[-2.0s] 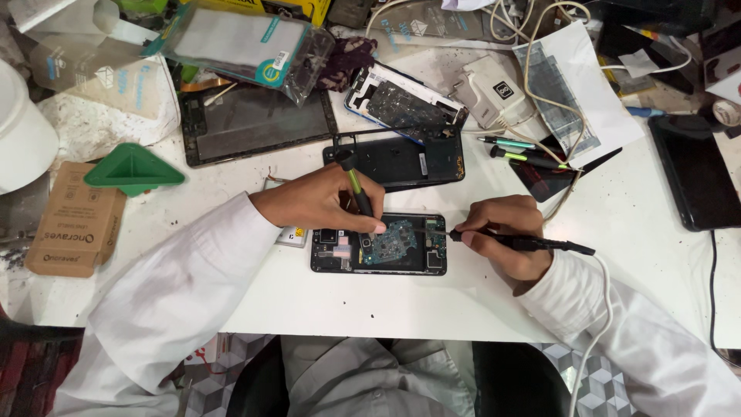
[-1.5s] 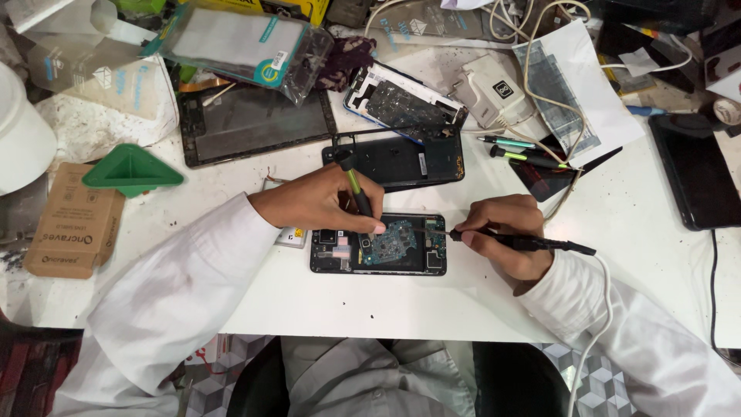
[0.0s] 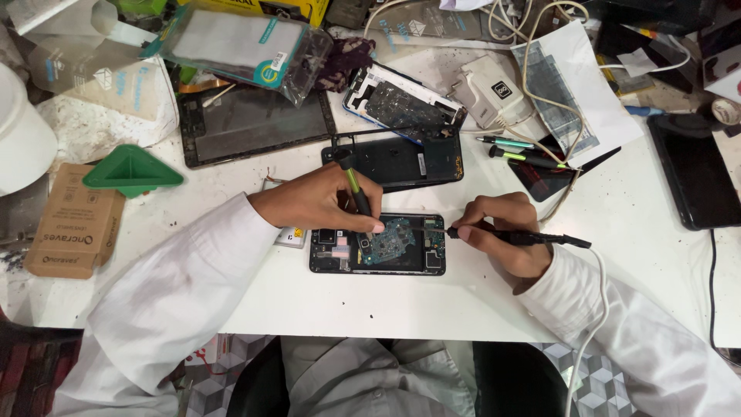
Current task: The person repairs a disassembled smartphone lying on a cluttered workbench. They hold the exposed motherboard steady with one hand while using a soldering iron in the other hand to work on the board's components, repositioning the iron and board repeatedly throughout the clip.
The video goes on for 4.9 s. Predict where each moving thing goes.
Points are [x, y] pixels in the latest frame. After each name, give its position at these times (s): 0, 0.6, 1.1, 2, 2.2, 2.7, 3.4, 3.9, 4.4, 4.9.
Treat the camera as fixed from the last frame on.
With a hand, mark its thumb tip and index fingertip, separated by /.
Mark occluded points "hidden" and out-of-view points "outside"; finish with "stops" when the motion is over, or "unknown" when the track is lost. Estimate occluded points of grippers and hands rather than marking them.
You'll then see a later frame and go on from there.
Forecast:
left hand: [378, 234]/[363, 229] [379, 234]/[364, 230] [385, 229]/[371, 225] stops

